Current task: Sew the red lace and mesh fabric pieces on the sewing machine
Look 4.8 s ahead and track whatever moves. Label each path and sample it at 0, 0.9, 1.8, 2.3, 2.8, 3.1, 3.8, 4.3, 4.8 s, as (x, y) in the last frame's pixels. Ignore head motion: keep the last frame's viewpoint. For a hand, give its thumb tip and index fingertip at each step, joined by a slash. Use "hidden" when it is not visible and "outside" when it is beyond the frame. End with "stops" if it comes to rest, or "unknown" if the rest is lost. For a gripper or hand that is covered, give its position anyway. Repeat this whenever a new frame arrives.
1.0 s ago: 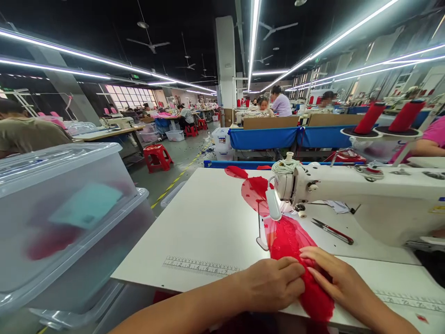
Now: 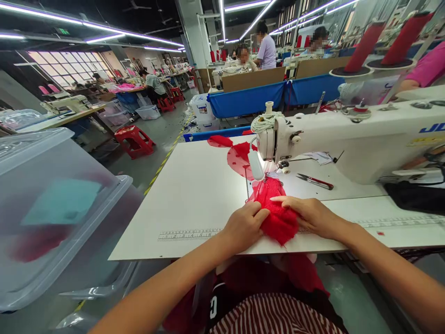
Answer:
red lace and mesh fabric piece: (275, 210) (279, 207) (290, 180) (293, 177) (289, 184) (287, 184) (281, 207) stops
left hand: (258, 220)/(265, 218) (257, 199)/(266, 201) (265, 181)/(262, 187) (262, 184)/(262, 186) (265, 187)/(261, 190) (256, 188)/(257, 192) (259, 187)/(259, 196) (262, 188)/(262, 197) (265, 192)/(266, 193)
right hand: (292, 214)/(276, 206) (283, 197)/(283, 202) (294, 177)/(304, 186) (295, 172)/(305, 181) (297, 175)/(300, 186) (295, 174)/(292, 187) (282, 193)/(285, 199) (281, 188)/(279, 196) (282, 190)/(277, 196)

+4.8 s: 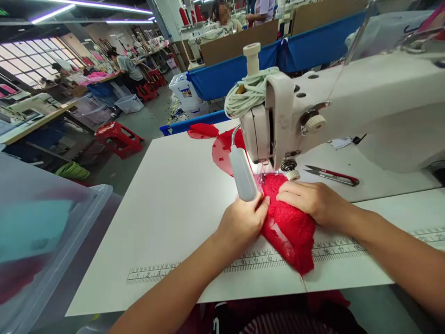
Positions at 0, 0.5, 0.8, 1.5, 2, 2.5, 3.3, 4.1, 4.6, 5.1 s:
left hand: (263, 206)/(265, 203) (257, 207)/(266, 198) (256, 207)/(265, 199) (256, 206)/(265, 199) (251, 203)/(264, 194) (252, 201)/(264, 193) (256, 206)/(268, 199) (264, 211)/(265, 194) (256, 215)/(259, 225) (292, 251)/(270, 202)

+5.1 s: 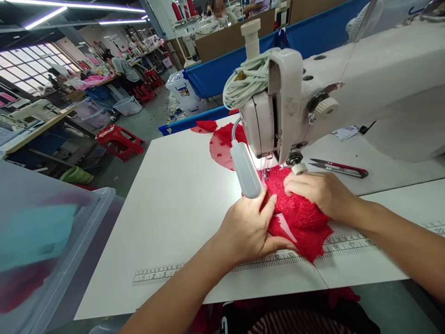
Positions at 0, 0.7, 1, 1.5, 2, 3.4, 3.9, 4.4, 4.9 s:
red lace and mesh fabric piece: (296, 213) (291, 209) (291, 206) (290, 206) (294, 210) (288, 184) (288, 180) (291, 203) (290, 210)
left hand: (301, 248)/(275, 198) (297, 242)/(271, 192) (292, 234)/(269, 189) (272, 229)/(266, 205) (258, 205)/(264, 211) (265, 197)/(262, 199) (256, 190)/(261, 196) (256, 201)/(266, 204) (297, 240)/(276, 206)
right hand: (293, 190)/(299, 201) (293, 190)/(296, 198) (288, 189)/(289, 196) (293, 201)/(277, 190) (293, 200)/(288, 207) (308, 181)/(289, 173) unknown

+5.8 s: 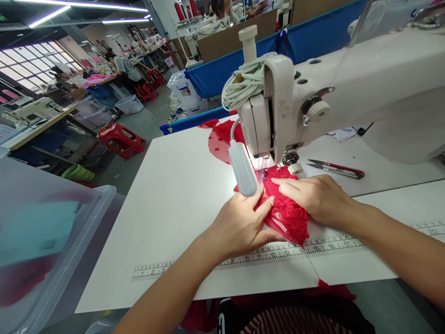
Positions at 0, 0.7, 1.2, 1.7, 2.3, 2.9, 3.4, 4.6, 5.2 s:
red lace and mesh fabric piece: (283, 205) (284, 206) (282, 201) (281, 201) (285, 198) (282, 196) (279, 196) (275, 189) (276, 184)
left hand: (290, 244)/(270, 201) (291, 240)/(271, 196) (288, 234)/(269, 195) (286, 230)/(268, 192) (292, 245)/(272, 197) (288, 236)/(270, 193) (283, 227)/(266, 188) (262, 198)/(267, 200) (264, 195)/(270, 185)
right hand: (291, 190)/(283, 195) (289, 189)/(282, 193) (291, 186)/(283, 191) (291, 186)/(283, 191) (295, 186)/(295, 197) (294, 183)/(299, 196) (292, 185)/(295, 195) (281, 201)/(275, 196) (289, 187)/(293, 196)

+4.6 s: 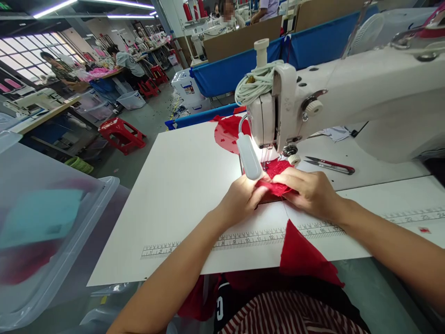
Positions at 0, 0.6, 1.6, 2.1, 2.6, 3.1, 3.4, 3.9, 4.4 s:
red lace and mesh fabric piece: (275, 178) (276, 173) (277, 169) (277, 175) (276, 175) (276, 185) stops
left hand: (263, 185)/(267, 187) (264, 184)/(270, 175) (255, 171)/(252, 180) (267, 186)/(263, 190) (263, 184)/(260, 193) (265, 193)/(267, 193) (289, 217)/(272, 191) (288, 226)/(270, 185) (288, 221)/(269, 183)
right hand: (279, 188)/(275, 185) (287, 175)/(291, 184) (311, 160)/(307, 160) (284, 177)/(286, 183) (284, 181)/(290, 188) (294, 184)/(286, 193) (291, 186)/(284, 191) unknown

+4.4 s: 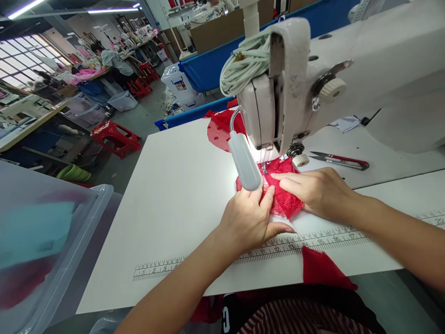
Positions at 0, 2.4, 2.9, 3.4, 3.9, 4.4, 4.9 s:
red lace and mesh fabric piece: (277, 187) (269, 186) (271, 178) (272, 179) (275, 176) (274, 179) (278, 186)
left hand: (297, 235)/(271, 187) (268, 197)/(265, 193) (263, 192)/(267, 194) (270, 192)/(272, 200) (268, 186)/(265, 200) (271, 194)/(271, 203) (296, 224)/(277, 206)
right hand: (300, 191)/(279, 186) (289, 207)/(274, 204) (282, 187)/(294, 206) (278, 198)/(280, 197) (291, 187)/(280, 182) (285, 192)/(281, 189) (309, 184)/(294, 189)

